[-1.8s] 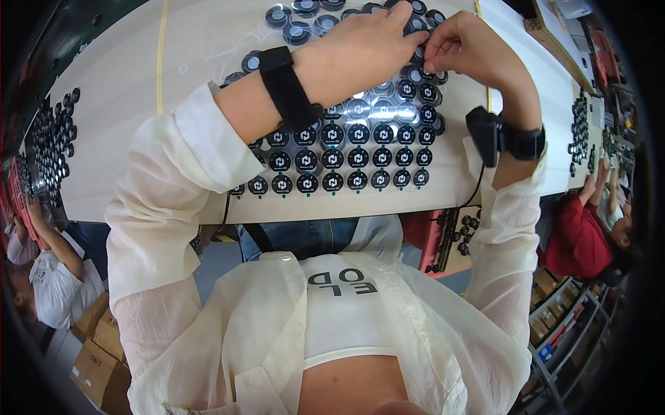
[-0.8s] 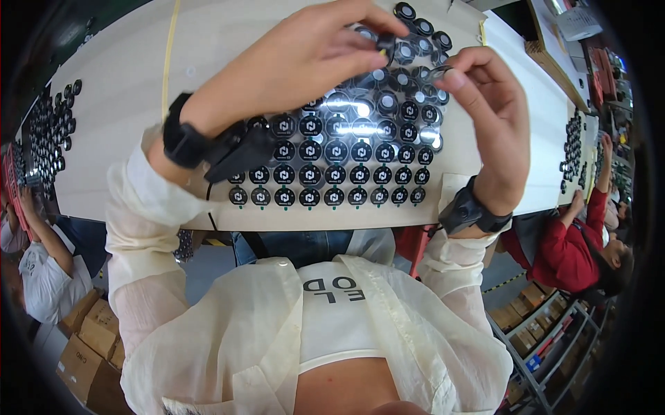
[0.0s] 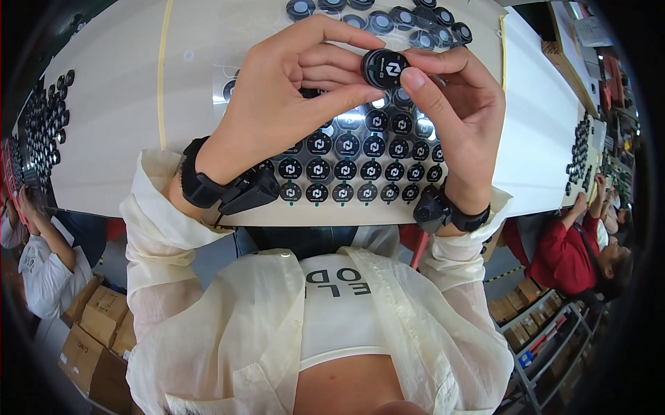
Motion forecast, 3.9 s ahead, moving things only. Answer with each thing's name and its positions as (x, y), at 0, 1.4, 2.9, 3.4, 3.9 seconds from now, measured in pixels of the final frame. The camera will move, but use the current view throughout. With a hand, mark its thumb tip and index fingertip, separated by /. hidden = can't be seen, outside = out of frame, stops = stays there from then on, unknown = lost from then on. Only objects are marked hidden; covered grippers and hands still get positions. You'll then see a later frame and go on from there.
round black logo sticker: hidden hidden (441, 121) (486, 104) (409, 89)
black plastic disc: hidden hidden hidden (429, 66) (382, 78)
left hand: (363, 91)/(368, 39) outside (405, 86)/(430, 74) (422, 79)/(445, 63) (368, 101)/(382, 48)
right hand: (405, 80)/(411, 63) (413, 58)/(405, 32) (453, 115)/(457, 110) (499, 106)/(503, 94) (417, 91)/(426, 66)

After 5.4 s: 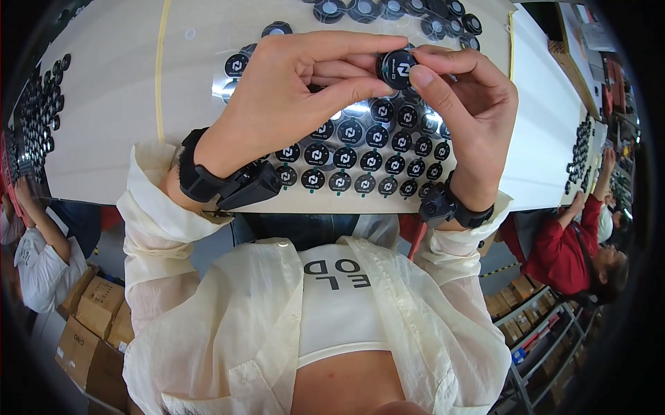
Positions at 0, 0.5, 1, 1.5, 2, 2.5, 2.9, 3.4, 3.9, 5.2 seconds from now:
round black logo sticker: (400, 70) (381, 28) hidden hidden hidden hidden hidden hidden hidden hidden
black plastic disc: (396, 68) (377, 28) hidden hidden hidden hidden hidden hidden hidden hidden
round black logo sticker: (424, 101) (424, 101) (424, 101) (424, 101) (417, 100) (427, 100) (458, 94) (413, 59) (392, 54) hidden
left hand: (365, 87)/(389, 45) (359, 52)/(378, 7) outside outside (392, 63)/(421, 50) (376, 74)/(415, 50) (395, 66)/(422, 43) (362, 75)/(381, 19) (363, 76)/(386, 25) outside
right hand: (417, 79)/(420, 59) (400, 68)/(397, 36) (463, 81)/(464, 42) (442, 115)/(441, 89) (422, 99)/(429, 88) (433, 98)/(439, 89) (466, 105)/(473, 99) (425, 70)/(429, 44) (410, 63)/(413, 41) (409, 58)/(409, 31)

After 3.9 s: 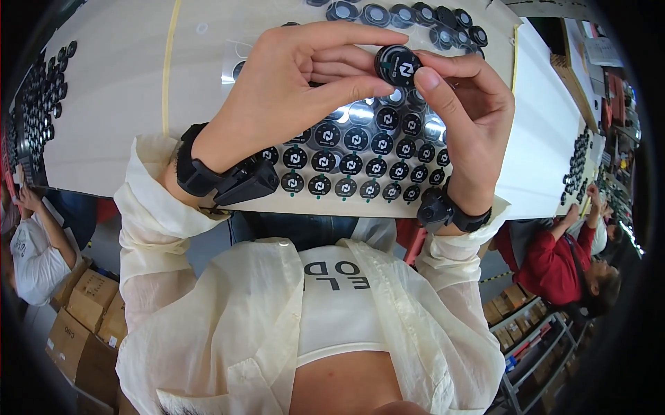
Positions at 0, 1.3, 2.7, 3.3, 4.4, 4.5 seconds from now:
clear sheet of round black stickers: (355, 124) (355, 124) (355, 124) (334, 125) stops
round black logo sticker: (365, 91) (365, 91) (365, 91) (367, 96) (386, 57) (383, 59)
black plastic disc: hidden hidden hidden (374, 33) (361, 62) (357, 63)
left hand: (375, 88)/(399, 40) outside (388, 67)/(408, 57) (345, 62)/(375, 57) (360, 85)/(370, 41) (357, 87)/(369, 41)
right hand: (420, 78)/(424, 57) (417, 72)/(419, 46) (406, 111)/(405, 92) (378, 93)/(383, 84) (392, 72)/(402, 51) (391, 74)/(400, 51)

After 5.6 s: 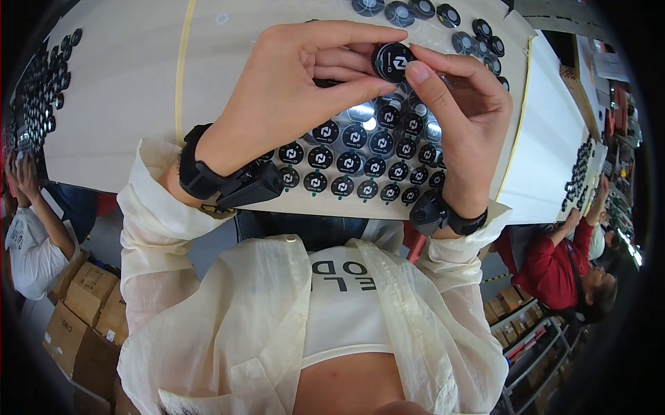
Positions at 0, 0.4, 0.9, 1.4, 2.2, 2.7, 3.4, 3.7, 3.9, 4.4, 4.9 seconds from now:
round black logo sticker: hidden hidden (339, 72) (339, 72) (368, 80) (376, 81) (449, 108) (437, 77) (421, 73) (410, 69) (401, 66)
black plastic disc: hidden hidden outside outside (377, 41) (372, 41) (389, 4) (405, 40) (401, 41) (394, 59) (399, 64)
left hand: (376, 88)/(397, 37) (366, 82)/(389, 36) outside outside (369, 48)/(383, 21) (371, 46)/(373, 22) (386, 8)/outside (380, 19)/(407, 14) (382, 65)/(406, 24) (375, 85)/(393, 27) (377, 89)/(395, 38)
right hand: (413, 76)/(414, 50) (399, 74)/(402, 51) (430, 56)/(434, 28) (427, 59)/(423, 37) (376, 79)/(380, 64) (382, 75)/(385, 63) (447, 107)/(457, 98) (449, 80)/(454, 70) (435, 77)/(438, 67) (427, 75)/(429, 59) (420, 74)/(420, 56)

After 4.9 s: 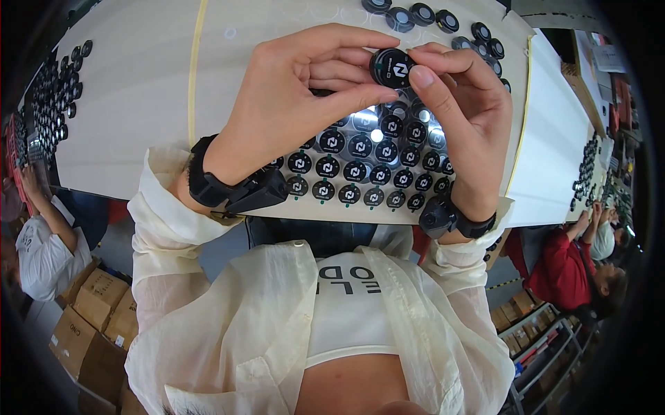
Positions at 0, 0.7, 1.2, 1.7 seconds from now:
left hand: (374, 95)/(389, 42) (375, 93)/(389, 41) (373, 90)/(385, 42) outside
right hand: (416, 77)/(415, 58) (413, 77)/(413, 58) (399, 79)/(401, 61) (419, 69)/(425, 58)

